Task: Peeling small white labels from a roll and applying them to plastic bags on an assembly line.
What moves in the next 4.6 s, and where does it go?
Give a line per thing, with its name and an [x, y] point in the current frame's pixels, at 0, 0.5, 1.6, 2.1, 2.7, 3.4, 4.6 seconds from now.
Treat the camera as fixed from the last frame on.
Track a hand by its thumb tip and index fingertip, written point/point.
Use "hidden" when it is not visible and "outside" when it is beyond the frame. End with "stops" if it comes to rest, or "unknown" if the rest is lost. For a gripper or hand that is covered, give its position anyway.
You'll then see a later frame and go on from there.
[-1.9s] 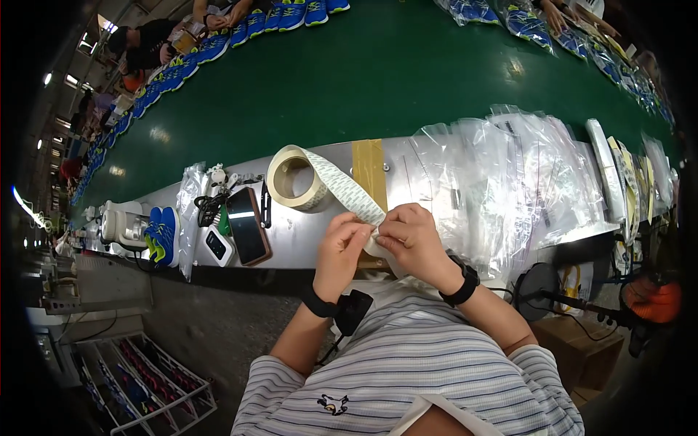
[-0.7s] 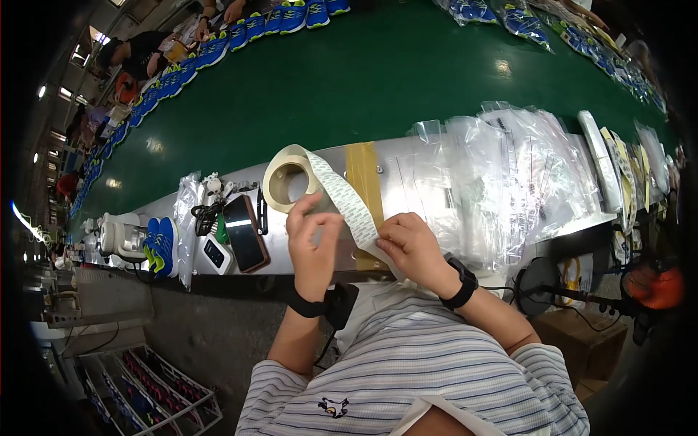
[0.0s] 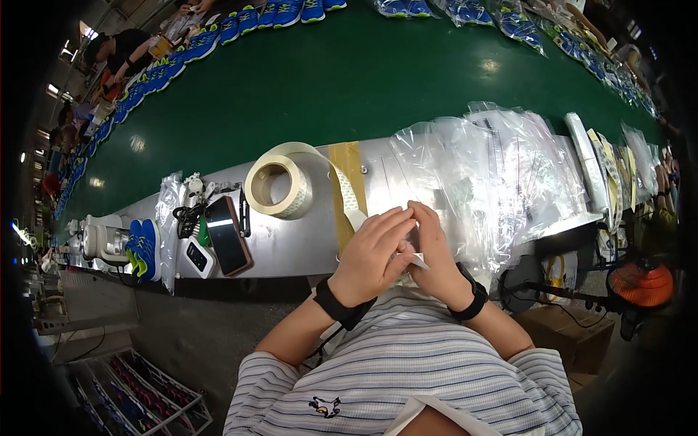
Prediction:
loose pile of clear plastic bags: [504, 178] [504, 178] [504, 178] [504, 178] [504, 178] [469, 183] [470, 186]
single clear plastic bag: [420, 196] [421, 205] [430, 207] [426, 212] [422, 207] hidden hidden
left hand: [410, 253]/[407, 225] [412, 285]/[406, 237] [428, 174]/[458, 205] [390, 199]/[420, 220] [385, 194]/[410, 191] [387, 207]/[401, 202] [380, 202]/[396, 198]
right hand: [396, 251]/[408, 208] [427, 224]/[439, 211] [461, 242]/[463, 215] [458, 262]/[457, 253] [509, 189]/[519, 161] [540, 181]/[567, 179] [554, 179]/[571, 176]

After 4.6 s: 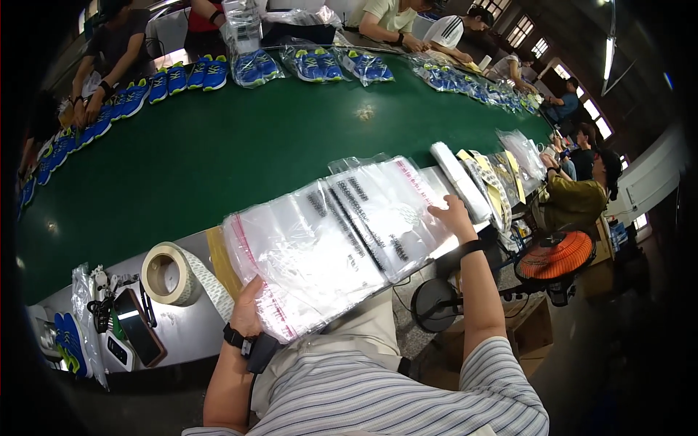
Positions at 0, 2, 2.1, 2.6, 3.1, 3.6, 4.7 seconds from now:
loose pile of clear plastic bags: [338, 242] [345, 249] [347, 246] [424, 309] [573, 318] [570, 360] hidden
left hand: [260, 276]/[275, 268] [276, 283]/[280, 271] [273, 276]/[276, 267] [334, 259]/[337, 248] [466, 219]/[464, 218] [409, 253]/[424, 215] [429, 264]/[430, 239]
right hand: [427, 208]/[445, 199] [282, 306]/[281, 285] [242, 289]/[236, 272] [346, 230]/[343, 215] [578, 346]/[580, 340] [592, 363]/[594, 362] [485, 307]/[486, 301]

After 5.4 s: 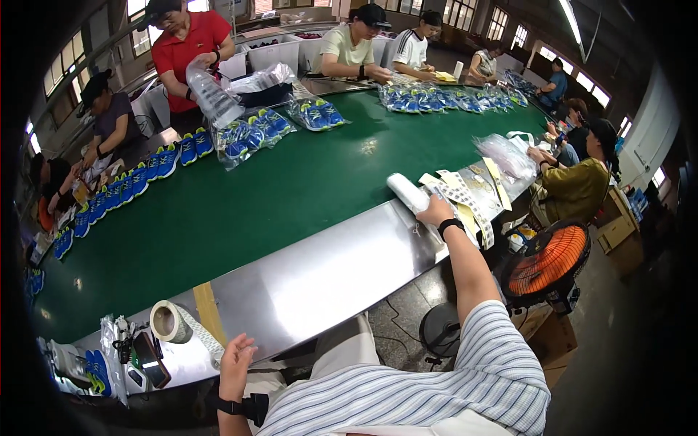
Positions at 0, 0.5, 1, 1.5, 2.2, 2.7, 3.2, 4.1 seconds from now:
bundle of printed clear plastic bags: [412, 196] [415, 237] [287, 265] [265, 271] [283, 317] [254, 294] [249, 313] [263, 315]
thin rubber band: hidden hidden [292, 272] [264, 275] [426, 202] hidden hidden hidden
left hand: [249, 348]/[245, 334] [246, 346]/[248, 333] [292, 297]/[298, 284] [271, 287]/[278, 273] [273, 336]/[277, 316] [244, 293]/[261, 288] [250, 305]/[256, 302] [253, 317]/[259, 306]
right hand: [420, 220]/[433, 203] [420, 252]/[432, 233] [303, 290]/[319, 267] [285, 266]/[283, 262] [421, 208]/[424, 201] [267, 309]/[264, 306] [260, 323]/[262, 306] [282, 302]/[279, 298]

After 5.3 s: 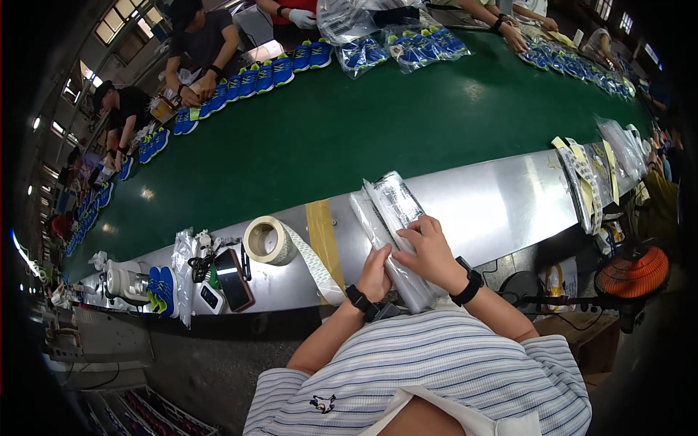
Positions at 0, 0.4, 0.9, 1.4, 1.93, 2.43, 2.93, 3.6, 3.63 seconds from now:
bundle of printed clear plastic bags: [399, 240] [401, 240] [411, 240] [412, 241] [428, 228] [459, 178] [452, 188] [446, 218] [448, 217]
left hand: [386, 243]/[394, 237] [391, 244]/[396, 234] [417, 252]/[405, 235] [392, 242]/[396, 232] [389, 240]/[399, 231] [390, 217]/[399, 216] [374, 229]/[396, 210] [389, 230]/[379, 221] [394, 229]/[378, 220]
right hand: [399, 255]/[400, 233] [400, 239]/[418, 214] [394, 238]/[411, 233] [415, 220]/[415, 223] [432, 195]/[430, 189] [489, 119]/[463, 104] [555, 121]/[512, 103] [502, 186]/[508, 181] [502, 189]/[512, 186]

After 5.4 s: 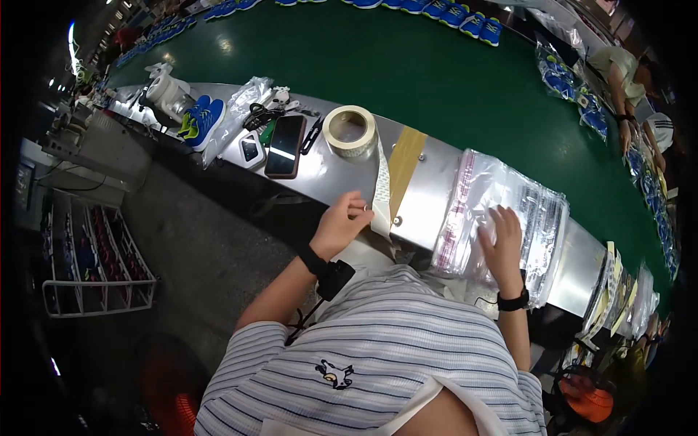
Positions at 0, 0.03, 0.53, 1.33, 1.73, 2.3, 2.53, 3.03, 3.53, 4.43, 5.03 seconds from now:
roll of small white labels: [350, 133] [350, 133] [357, 143] stops
left hand: [375, 214]/[366, 194] [374, 218]/[365, 197] [406, 248]/[410, 247] [391, 261]/[393, 251] [401, 266]/[401, 250] [460, 269]/[472, 244] [446, 279]/[452, 253] [480, 251]/[490, 233] [501, 226]/[504, 231] [505, 272]/[525, 249] [367, 242]/[364, 236]
right hand: [483, 231]/[495, 212] [469, 233]/[481, 212] [410, 234]/[408, 230] [406, 274]/[411, 272] [404, 260]/[406, 257] [494, 245]/[493, 248] [470, 235]/[484, 232] [492, 233]/[491, 232] [524, 244]/[516, 240] [544, 293]/[546, 286] [484, 261]/[496, 247]

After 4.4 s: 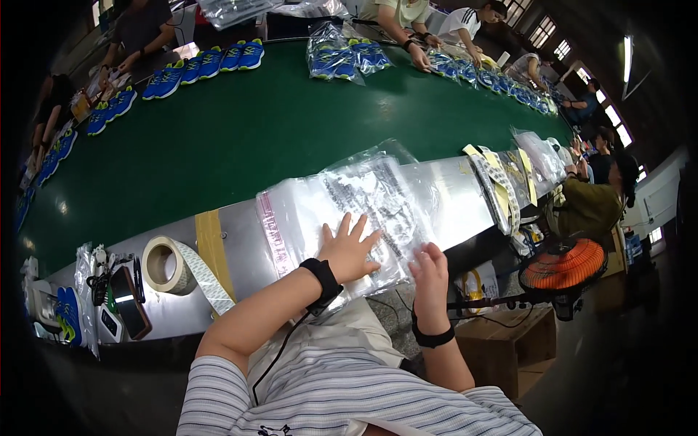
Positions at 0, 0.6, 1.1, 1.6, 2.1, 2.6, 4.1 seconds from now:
left hand: [375, 268]/[377, 233] [239, 339]/[234, 336] [258, 321]/[266, 318] [253, 325]/[241, 310] [246, 301]/[248, 294] [311, 317]/[301, 288] [277, 321]/[287, 321]
right hand: [427, 253]/[426, 244] [339, 283]/[339, 262] [285, 327]/[283, 324] [287, 326]/[283, 323] [303, 321]/[305, 316] [344, 254]/[348, 253] [365, 256]/[380, 231]

